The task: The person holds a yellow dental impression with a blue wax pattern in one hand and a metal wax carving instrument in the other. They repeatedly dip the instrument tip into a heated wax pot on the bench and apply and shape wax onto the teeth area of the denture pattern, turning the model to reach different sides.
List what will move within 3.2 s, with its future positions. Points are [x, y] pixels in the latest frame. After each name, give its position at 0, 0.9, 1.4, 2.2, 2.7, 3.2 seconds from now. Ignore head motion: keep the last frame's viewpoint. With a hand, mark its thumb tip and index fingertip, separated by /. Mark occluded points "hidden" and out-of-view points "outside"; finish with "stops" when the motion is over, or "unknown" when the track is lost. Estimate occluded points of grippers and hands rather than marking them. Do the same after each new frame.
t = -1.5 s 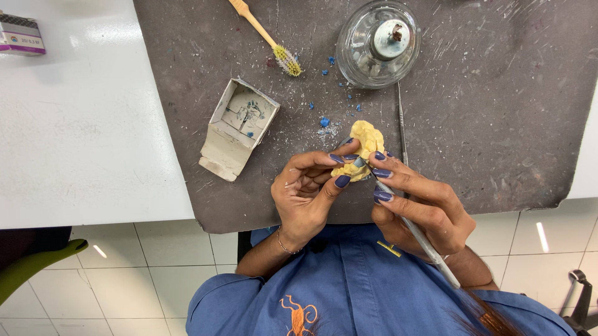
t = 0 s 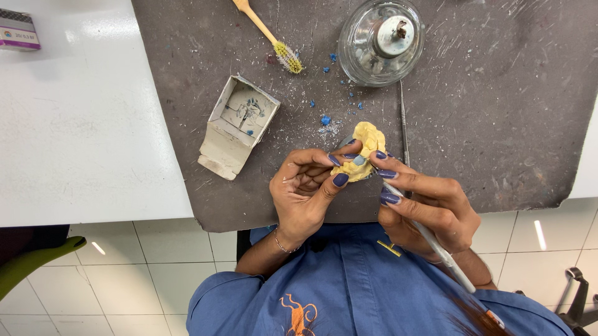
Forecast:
yellow dental model with blue wax: [363, 152] [369, 163] [369, 161] [371, 164] [374, 164] [382, 164]
thick-handled metal carving knife: [426, 234] [506, 242] [484, 248] [511, 229] [478, 99] [443, 96]
left hand: [341, 176]/[331, 160] [352, 183]/[344, 160] [354, 184]/[347, 164] [351, 180]/[344, 160] [370, 199]/[363, 195] [383, 196]/[368, 194]
right hand: [380, 214]/[399, 200] [432, 214]/[444, 195] [406, 208]/[423, 200] [438, 195]/[448, 188] [466, 131]/[486, 109] [389, 197]/[393, 133]

